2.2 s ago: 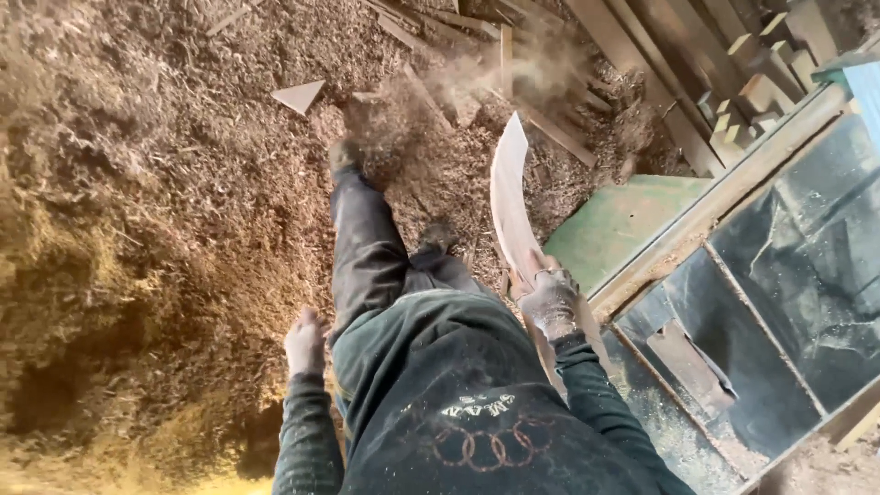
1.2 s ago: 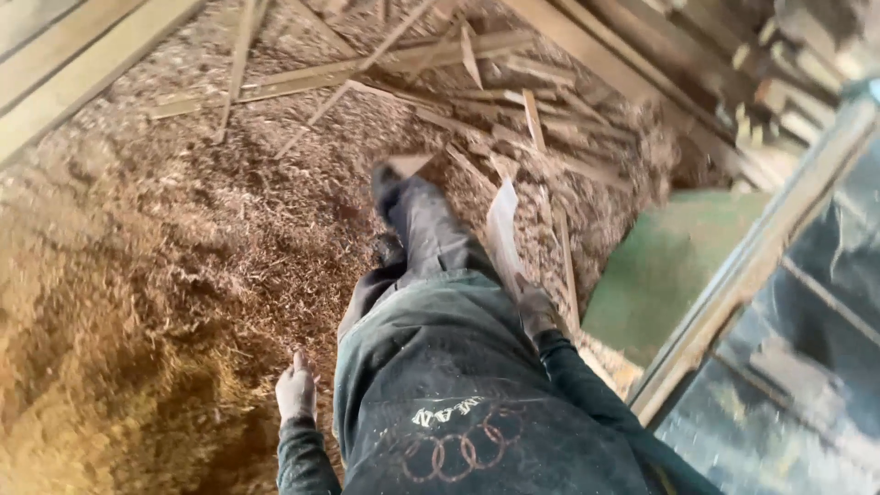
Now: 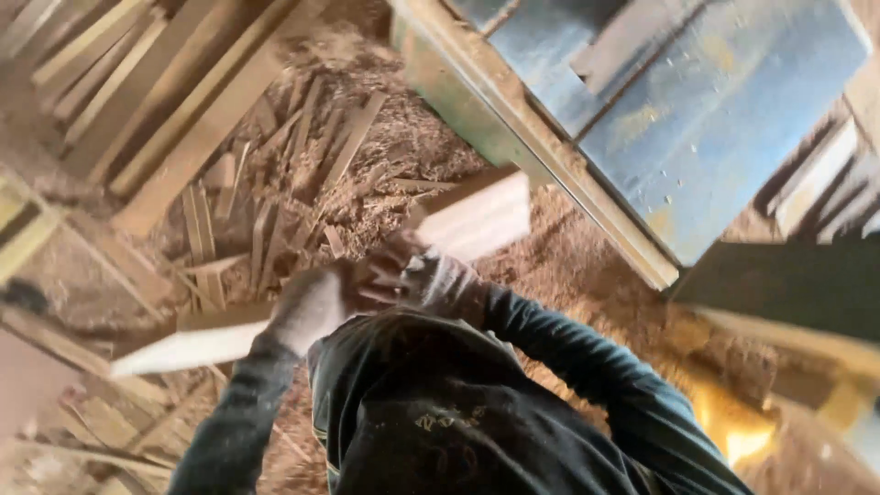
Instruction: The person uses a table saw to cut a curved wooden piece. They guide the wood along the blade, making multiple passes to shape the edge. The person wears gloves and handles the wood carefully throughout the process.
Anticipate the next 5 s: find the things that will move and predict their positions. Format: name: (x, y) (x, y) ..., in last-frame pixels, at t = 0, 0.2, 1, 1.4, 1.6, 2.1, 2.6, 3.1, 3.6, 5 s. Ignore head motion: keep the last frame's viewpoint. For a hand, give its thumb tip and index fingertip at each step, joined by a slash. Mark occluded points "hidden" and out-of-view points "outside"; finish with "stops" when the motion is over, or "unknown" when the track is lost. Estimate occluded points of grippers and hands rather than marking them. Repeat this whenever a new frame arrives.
curved wooden piece: (337, 282) (356, 197) outside outside outside outside outside outside outside outside
left hand: (355, 283)/(389, 282) (373, 237)/(354, 236) outside outside outside outside outside outside outside outside
right hand: (346, 305)/(332, 299) (370, 238)/(365, 211) (371, 69)/(432, 47) (411, 64)/(464, 72) (434, 58)/(483, 72) (422, 45)/(471, 67) (428, 25)/(467, 58) outside/(507, 22) outside/(527, 4) outside/(483, 34)

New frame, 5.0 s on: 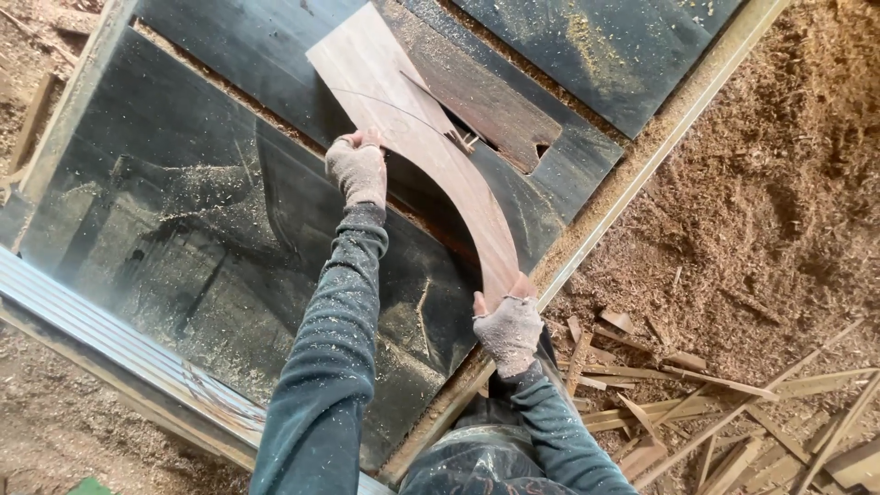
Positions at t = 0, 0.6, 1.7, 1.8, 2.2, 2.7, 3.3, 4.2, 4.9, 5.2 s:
curved wooden piece: (433, 151) (463, 171) (618, 78) (584, 82) (587, 161) (464, 198) (408, 215) (364, 104) (375, 105) (389, 111)
triangular wood offcut: hidden (430, 75) (387, 178) (387, 178) (438, 242) (558, 291) (594, 306) stops
left hand: (373, 127)/(371, 135) (410, 154)/(402, 161) (329, 385)/(326, 373) (329, 392)/(324, 381) (313, 401)/(316, 394) (394, 393)/(393, 386) (365, 213)/(367, 220) (305, 78)/(305, 88) (327, 78)/(328, 91) (340, 86)/(340, 99)
right hand: (477, 295)/(523, 275) (505, 317)/(552, 299) (788, 212)/(837, 181) (759, 194)/(780, 156) (844, 270)/(865, 229) unknown

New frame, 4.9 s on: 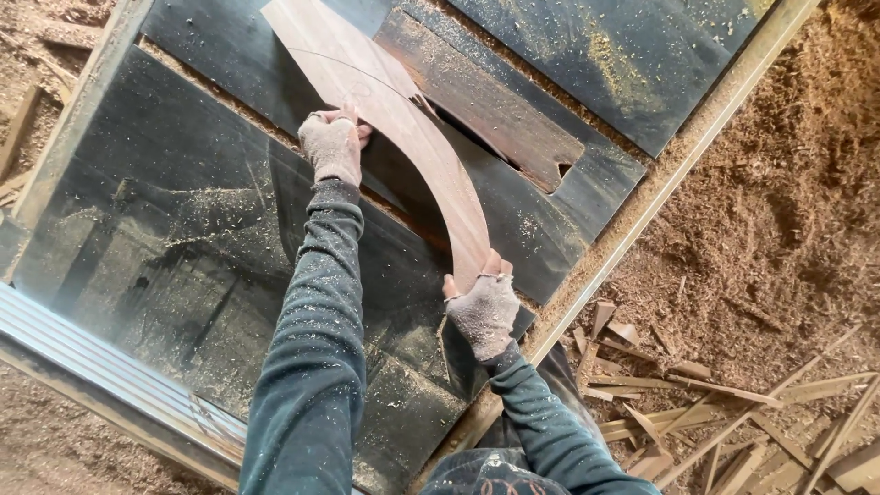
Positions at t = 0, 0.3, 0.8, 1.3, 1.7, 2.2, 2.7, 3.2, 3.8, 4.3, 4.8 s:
curved wooden piece: (401, 127) (416, 133) (434, 148) (456, 159) (470, 175) (490, 190) (504, 207) (560, 286) (639, 237) (593, 177) (835, 219)
narrow wood offcut strip: hidden hidden hidden hidden hidden (464, 111) (476, 121) (481, 120) (481, 120) (464, 167) (446, 251)
left hand: (351, 98)/(351, 111) (365, 107)/(364, 120) (387, 125)/(385, 134) (404, 136)/(404, 147) (424, 149)/(422, 159) (442, 164)/(439, 173) (459, 181)/(456, 190) (533, 274)/(520, 305) (560, 488)/(570, 371) (384, 436)/(386, 407) (406, 417)/(409, 392)
right hand: (449, 280)/(491, 250) (457, 289)/(500, 260) (472, 305)/(517, 276) (486, 313)/(533, 287) (499, 323)/(545, 298) (512, 334)/(558, 310) (523, 350)/(569, 326) (590, 417)/(639, 400) (756, 349)/(878, 390) (768, 268)/(797, 181) outside

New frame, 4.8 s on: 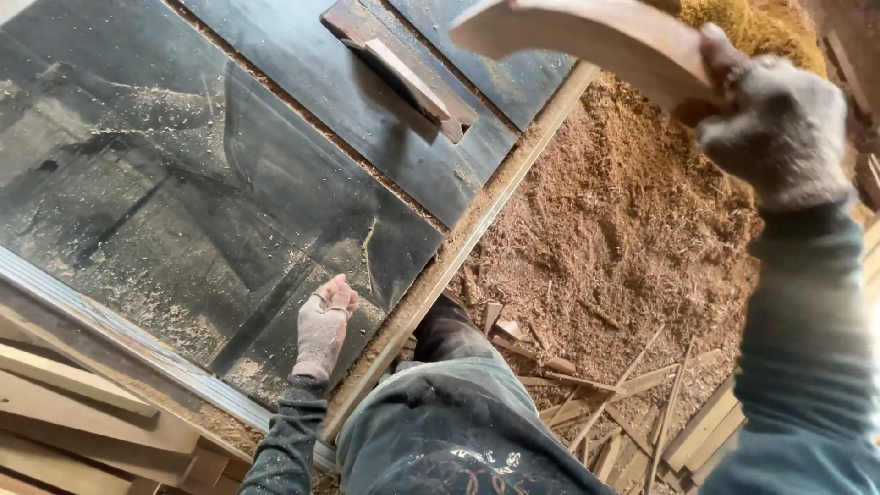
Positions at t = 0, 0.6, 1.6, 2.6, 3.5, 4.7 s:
curved wooden piece: (598, 30) (506, 21) (671, 40) (671, 182) (668, 206) (339, 132)
narrow wood offcut strip: (407, 77) (415, 90) (424, 49) (424, 49) (538, 258) (512, 299)
left hand: (343, 286)/(344, 279) (306, 334)/(304, 328) (310, 332)/(307, 323) (320, 319)/(319, 309) (337, 323)/(337, 311) (300, 119)/(299, 137)
right hand: (680, 102)/(703, 27) (584, 51)/(588, 16) (695, 105)/(743, 43) (737, 231)/(748, 170) (763, 243)/(757, 202) (401, 242)/(439, 219)

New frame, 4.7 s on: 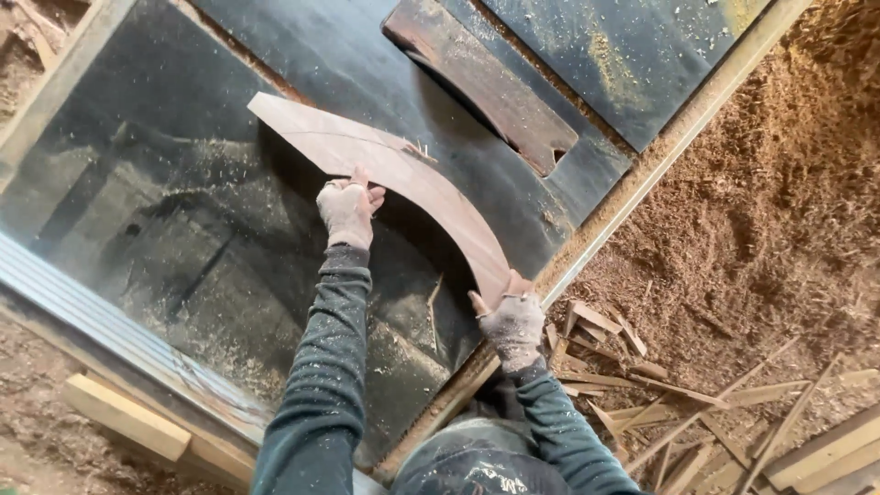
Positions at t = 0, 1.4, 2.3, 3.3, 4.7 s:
curved wooden piece: (401, 172) (399, 66) (424, 89) (410, 75) (407, 73)
left hand: (358, 163)/(358, 178) (345, 49)/(340, 69) (385, 69)/(379, 86) (366, 51)/(361, 66) (359, 43)/(356, 59)
right hand: (468, 296)/(514, 268) (465, 202)/(502, 200) (467, 228)/(515, 221) (455, 216)/(493, 203) (440, 213)/(484, 198)

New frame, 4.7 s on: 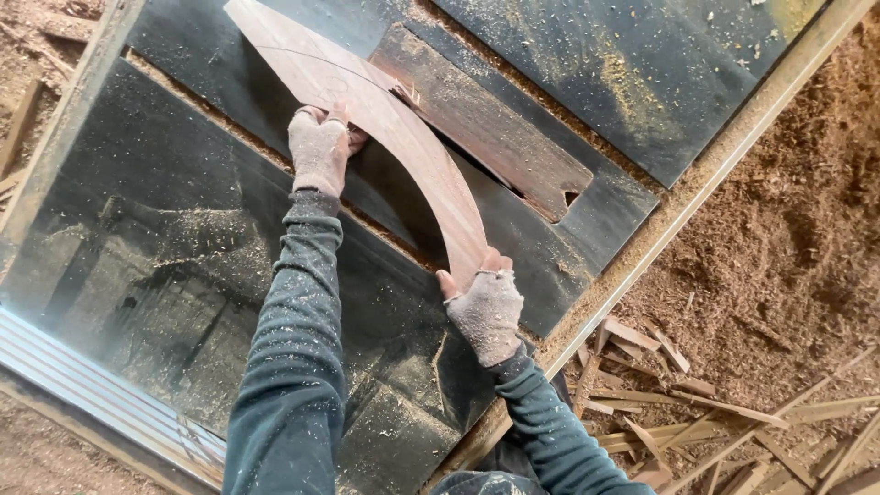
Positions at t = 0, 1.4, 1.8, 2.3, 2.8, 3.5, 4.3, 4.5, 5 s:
curved wooden piece: (392, 128) (410, 142) (422, 152) (440, 165) (455, 177) (470, 191) (490, 208) (495, 211) (507, 223)
left hand: (338, 101)/(338, 115) (365, 119)/(368, 137) (380, 133)/(381, 151) (397, 149)/(396, 166) (419, 161)/(412, 179) (430, 173)/(427, 189) (456, 189)/(446, 208) (461, 193)/(451, 213) (473, 204)/(465, 221)
right hand: (438, 277)/(487, 254) (456, 289)/(501, 269) (469, 302)/(511, 281) (481, 317)/(526, 295) (495, 327)/(539, 305) (506, 337)/(551, 316) (521, 351)/(568, 334) (525, 354)/(572, 337) (531, 364)/(579, 345)

